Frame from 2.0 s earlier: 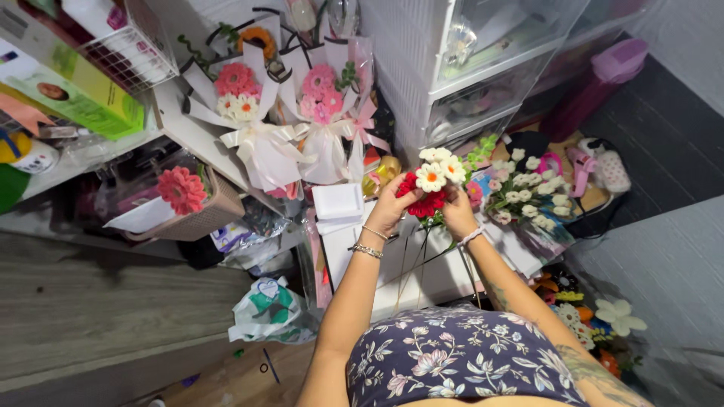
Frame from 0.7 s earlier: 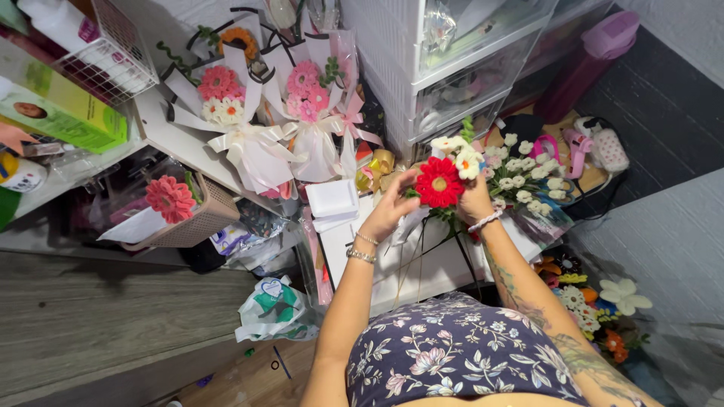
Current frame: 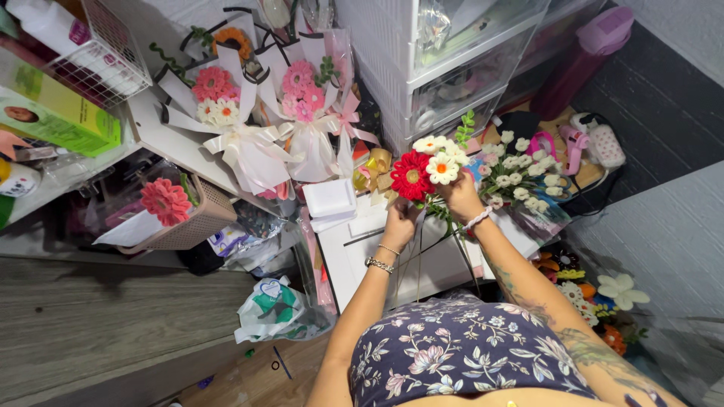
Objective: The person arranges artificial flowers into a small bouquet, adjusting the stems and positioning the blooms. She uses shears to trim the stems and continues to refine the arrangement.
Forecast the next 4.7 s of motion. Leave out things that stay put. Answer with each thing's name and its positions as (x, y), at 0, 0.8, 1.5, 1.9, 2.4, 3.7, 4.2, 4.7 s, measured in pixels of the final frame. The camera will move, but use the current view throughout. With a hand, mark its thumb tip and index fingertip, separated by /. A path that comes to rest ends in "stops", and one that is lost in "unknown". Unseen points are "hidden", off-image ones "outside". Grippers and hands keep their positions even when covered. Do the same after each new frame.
red and white artificial flower bouquet: (431, 175) (431, 189) (418, 194) (416, 186) (415, 202) (433, 194) (427, 192) (423, 185)
left hand: (422, 204)/(421, 195) (408, 210)/(404, 186) (403, 187)/(408, 183) (401, 186)/(403, 174) (387, 161)/(404, 172) (416, 170)/(417, 169) (420, 175)/(421, 166) (417, 164)/(419, 156)
right hand: (434, 183)/(432, 171) (430, 196)/(429, 176) (424, 191)/(413, 171) (418, 203)/(415, 179) (423, 203)/(412, 190) (429, 200)/(436, 170) (455, 188)/(434, 174) (440, 179)/(429, 172)

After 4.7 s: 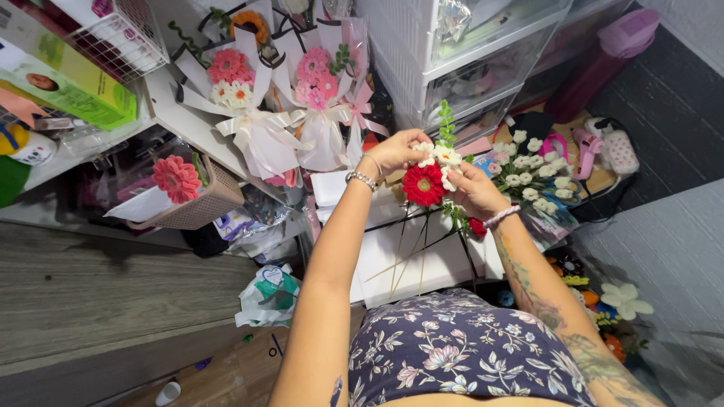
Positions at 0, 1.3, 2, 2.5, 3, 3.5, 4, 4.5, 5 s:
red and white artificial flower bouquet: (433, 177) (449, 184) (455, 174) (452, 168) (458, 168) (454, 167) (459, 176) (465, 181) (461, 173)
left hand: (428, 156)/(430, 148) (432, 152)/(437, 146) (434, 166)/(441, 158) (435, 161)/(440, 159) (438, 163)/(440, 157) (432, 158)/(437, 160) (446, 176)/(446, 165) (450, 183)/(455, 176) (444, 175)/(448, 167)
right hand: (451, 172)/(440, 164) (473, 166)/(458, 173) (441, 197)/(438, 184) (444, 188)/(440, 174) (467, 177)/(469, 159) (462, 185)/(458, 177) (461, 187)/(464, 167) (464, 188)/(466, 167) (459, 185)/(457, 168)

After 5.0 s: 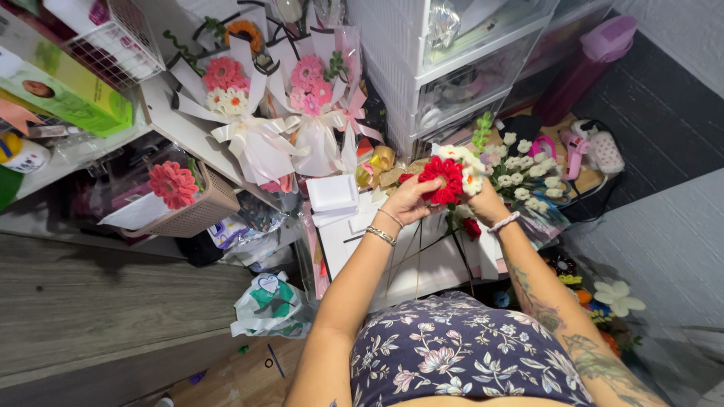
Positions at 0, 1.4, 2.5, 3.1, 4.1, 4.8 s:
red and white artificial flower bouquet: (454, 179) (439, 189) (445, 198) (441, 175) (445, 177) (454, 190)
left hand: (438, 181)/(442, 173) (433, 189)/(434, 163) (438, 189)/(444, 177) (429, 183)/(431, 168) (431, 179)/(435, 174) (421, 184)/(431, 178)
right hand: (453, 191)/(450, 174) (439, 214)/(431, 202) (443, 218)/(432, 202) (445, 193)/(440, 179) (440, 216)/(437, 185) (449, 212)/(437, 201)

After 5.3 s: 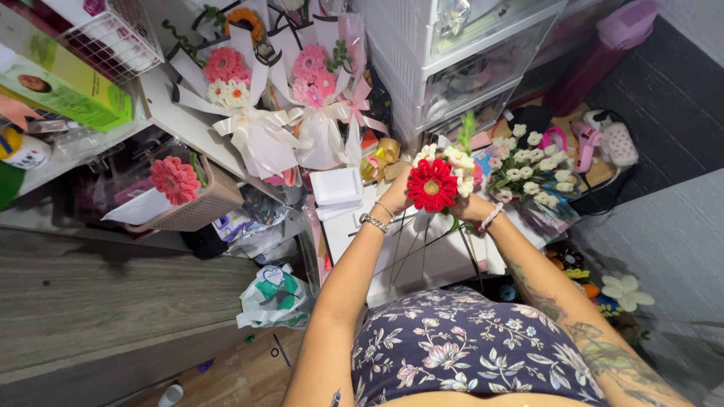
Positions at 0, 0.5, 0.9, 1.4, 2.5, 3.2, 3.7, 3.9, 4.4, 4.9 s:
red and white artificial flower bouquet: (441, 180) (440, 180) (442, 184) (444, 182) (458, 183) (466, 182) (476, 169) (482, 161) (474, 163) (462, 167)
left hand: (433, 191)/(435, 179) (433, 189)/(436, 172) (425, 172)/(435, 163) (423, 169)/(430, 161) (455, 175)/(455, 153) (467, 164)/(465, 159) (475, 147)/(473, 134) (467, 155)/(467, 143) (464, 160)/(462, 157) (452, 164)/(448, 160)
right hand: (448, 208)/(438, 201) (447, 211)/(437, 205) (447, 208)/(437, 203) (449, 204)/(439, 180) (460, 193)/(459, 173) (464, 191)/(462, 171) (472, 177)/(479, 154) (483, 169)/(492, 145) (479, 171)/(481, 152) (465, 181)/(464, 162)

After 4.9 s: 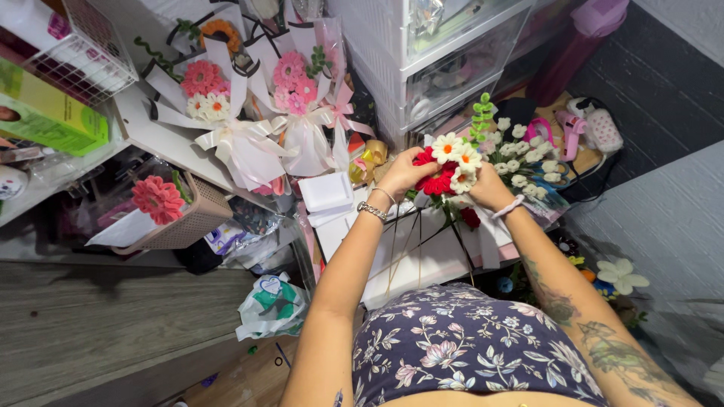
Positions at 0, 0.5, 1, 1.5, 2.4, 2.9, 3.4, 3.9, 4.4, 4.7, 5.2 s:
red and white artificial flower bouquet: (449, 167) (451, 171) (442, 172) (440, 168) (445, 169) (443, 164) (439, 165) (437, 162) (459, 161) (483, 144) (460, 157)
left hand: (440, 165)/(435, 161) (406, 145)/(433, 159) (435, 175)/(436, 170) (431, 171)/(432, 162) (441, 174)/(440, 164) (437, 168)/(435, 158) (431, 168)/(431, 158) (428, 166)/(425, 157) (425, 161)/(432, 156) (425, 205)/(422, 181) (447, 203)/(441, 189)
right hand: (454, 181)/(451, 163) (458, 186)/(456, 161) (446, 185)/(442, 161) (461, 169)/(456, 151) (457, 156)/(459, 152) (474, 140)/(467, 140) (471, 134)/(464, 134) (451, 166)/(450, 159) (430, 194)/(437, 169) (448, 179)/(454, 173) (453, 196)/(453, 175)

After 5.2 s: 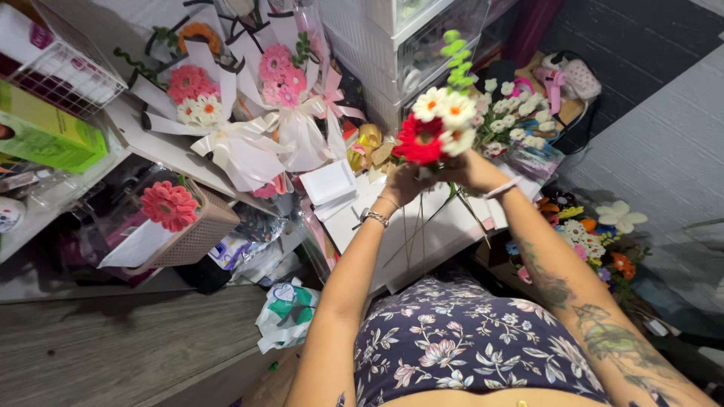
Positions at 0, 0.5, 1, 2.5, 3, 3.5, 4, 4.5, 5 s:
red and white artificial flower bouquet: (439, 133) (378, 160) (372, 161) (374, 167) stops
orange-handled shears: hidden hidden hidden hidden hidden (89, 250) (75, 249) (93, 232) (118, 174)
left hand: (434, 182)/(426, 169) (432, 170)/(428, 167) (417, 172)/(413, 172) (355, 159)/(353, 147) (132, 223)/(103, 214) (149, 243)/(142, 234) (147, 245)/(138, 239) (159, 240)/(143, 233) (203, 180)/(149, 176)
right hand: (438, 174)/(434, 153) (489, 179)/(486, 173) (479, 180)/(476, 174) (397, 133)/(370, 145) (246, 147)/(217, 171) (122, 161)/(100, 185) (82, 248)/(62, 246) (88, 223)/(84, 223) (136, 155)/(128, 148)

